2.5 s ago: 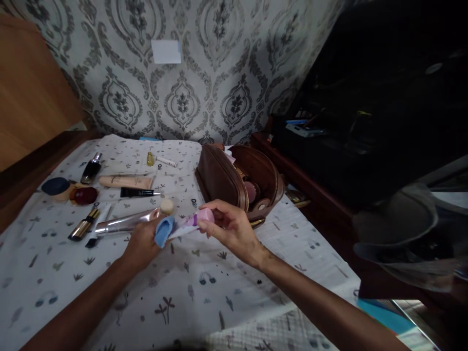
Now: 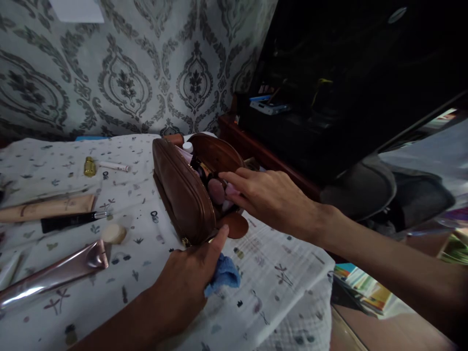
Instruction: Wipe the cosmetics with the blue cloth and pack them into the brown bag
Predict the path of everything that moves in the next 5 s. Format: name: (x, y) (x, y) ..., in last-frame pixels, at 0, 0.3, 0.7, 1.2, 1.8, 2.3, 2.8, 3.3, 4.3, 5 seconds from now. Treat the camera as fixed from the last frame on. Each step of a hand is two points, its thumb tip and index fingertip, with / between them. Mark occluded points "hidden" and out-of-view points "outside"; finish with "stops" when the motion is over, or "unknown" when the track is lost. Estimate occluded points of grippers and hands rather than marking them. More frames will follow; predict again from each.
blue cloth: (224, 276) (224, 275) (223, 275) (222, 274) (219, 275) (214, 291) (149, 301) (71, 238) (88, 228) (81, 228)
left hand: (197, 283)/(225, 228) (193, 285)/(225, 229) (197, 282)/(225, 228) (218, 278)/(225, 227) (200, 274)/(227, 225) (212, 292)/(221, 236) (146, 287)/(155, 267) (53, 245)/(72, 225) (63, 237)/(78, 218) (53, 240)/(73, 218)
right hand: (230, 191)/(227, 187) (238, 189)/(233, 192) (235, 193)/(225, 194) (260, 184)/(272, 208) (255, 203)/(263, 220) (240, 246)/(252, 265) (159, 274)/(169, 287) (105, 267)/(113, 258) (106, 274)/(116, 267) (93, 279)/(113, 267)

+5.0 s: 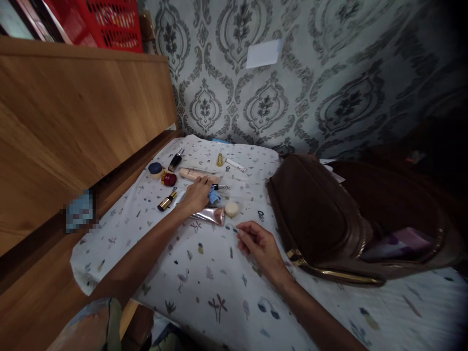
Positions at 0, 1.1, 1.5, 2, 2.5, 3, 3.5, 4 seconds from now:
blue cloth: (214, 195) (172, 170) (169, 168) (175, 166) (208, 197) (235, 230) (240, 217) (220, 205)
slim beige tube with metallic cap: hidden hidden hidden (184, 175) (233, 190) (256, 213) (250, 219) (242, 222)
left hand: (203, 194)/(212, 187) (172, 174)/(167, 169) (162, 173)/(167, 168) (169, 169)/(170, 169) (219, 201)/(212, 195) (246, 233)/(241, 226) (260, 217)/(246, 192) (236, 195)/(223, 210)
right hand: (235, 228)/(236, 231) (238, 226)/(238, 230) (239, 228)/(238, 230) (238, 232)/(237, 232) (240, 229)/(234, 224) (252, 223)/(248, 224) (245, 234)/(249, 241) (245, 236)/(248, 231)

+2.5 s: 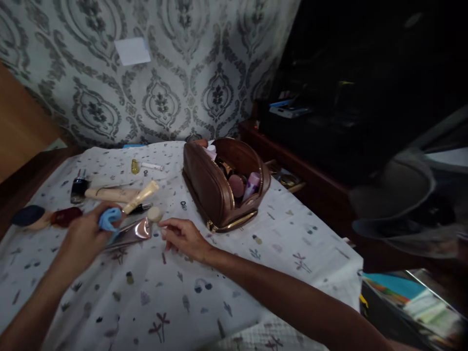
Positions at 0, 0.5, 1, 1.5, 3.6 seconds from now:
blue cloth: (110, 219) (154, 236) (150, 222) (127, 221) hidden
white and purple tube with pink cap: (251, 186) (251, 186) (251, 186) (251, 186) (255, 178)
slim beige tube with metallic cap: (139, 198) (169, 209) (162, 218) (158, 224) hidden
left hand: (123, 218)/(119, 213) (164, 233)/(161, 228) (167, 213)/(151, 195) (142, 203)/(136, 223) unknown
right hand: (158, 232)/(155, 230) (162, 222)/(166, 222) (162, 235)/(168, 239) (165, 236)/(166, 229) (255, 170)/(260, 171)

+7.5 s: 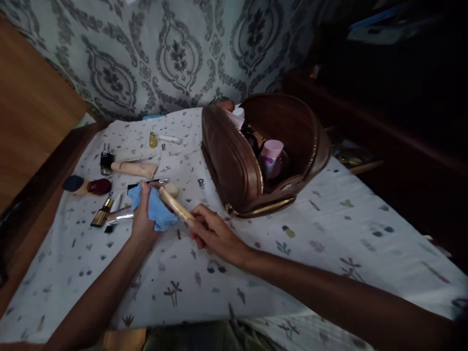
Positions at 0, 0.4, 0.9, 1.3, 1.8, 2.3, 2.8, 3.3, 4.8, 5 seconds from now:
blue cloth: (155, 207) (167, 220) (165, 221) (159, 220) (150, 215) (149, 217) (150, 215) (151, 211) (160, 227) (157, 226)
slim beige tube with metallic cap: (176, 207) (175, 198) (174, 203) (169, 210) (166, 210) (172, 215) (173, 215) (173, 205) (168, 206) (165, 205)
left hand: (143, 178)/(157, 188) (184, 201)/(194, 205) (175, 200)/(182, 194) (166, 196)/(174, 201) (151, 188)/(161, 190) (155, 193)/(161, 196) (148, 185)/(159, 195) (155, 191)/(159, 188) (167, 207)/(173, 197) (166, 205)/(170, 199)
right hand: (185, 220)/(191, 223) (182, 219)/(187, 224) (181, 232)/(186, 232) (175, 227)/(182, 227) (176, 227)/(183, 225) (185, 237)/(194, 234) (176, 230)/(187, 227) (183, 217)/(193, 225) (186, 214)/(193, 233) (182, 223)/(188, 218)

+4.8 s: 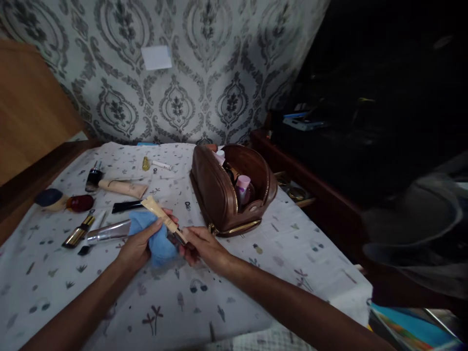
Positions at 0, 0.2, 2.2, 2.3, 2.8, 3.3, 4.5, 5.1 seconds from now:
blue cloth: (154, 239) (152, 238) (165, 237) (168, 241) (164, 243) (165, 254) (163, 259) (164, 259)
slim beige tube with metallic cap: (164, 219) (162, 219) (192, 253) (202, 241) (204, 238) (202, 237) (202, 237) (231, 199)
left hand: (164, 220)/(167, 213) (164, 217)/(164, 214) (170, 238)/(172, 238) (171, 236)/(174, 237) (179, 233)/(180, 233) (183, 242)/(184, 236) (184, 247)/(187, 237) (186, 243)/(186, 240)
right hand: (181, 226)/(182, 247) (178, 232)/(178, 233) unknown

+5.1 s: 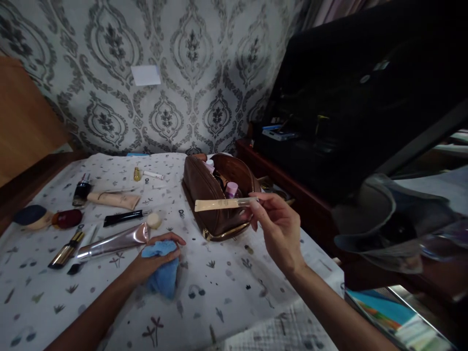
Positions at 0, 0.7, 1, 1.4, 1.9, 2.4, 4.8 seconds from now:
blue cloth: (162, 267) (163, 269) (163, 268) (164, 268) (163, 268) (164, 270) (214, 222)
slim beige tube with metallic cap: (223, 204) (244, 173) (236, 168) (224, 171) (225, 174) stops
left hand: (183, 249)/(182, 247) (183, 250)/(181, 249) (183, 251)/(181, 249) (184, 252)/(182, 249) (182, 252)/(182, 249) (183, 254)/(184, 251) (206, 211)/(225, 196)
right hand: (250, 198)/(248, 197) (262, 177)/(267, 172) (247, 175)/(246, 172) (233, 173)/(230, 174) (232, 179)/(230, 180) (224, 181)/(220, 185) (237, 201)/(228, 206)

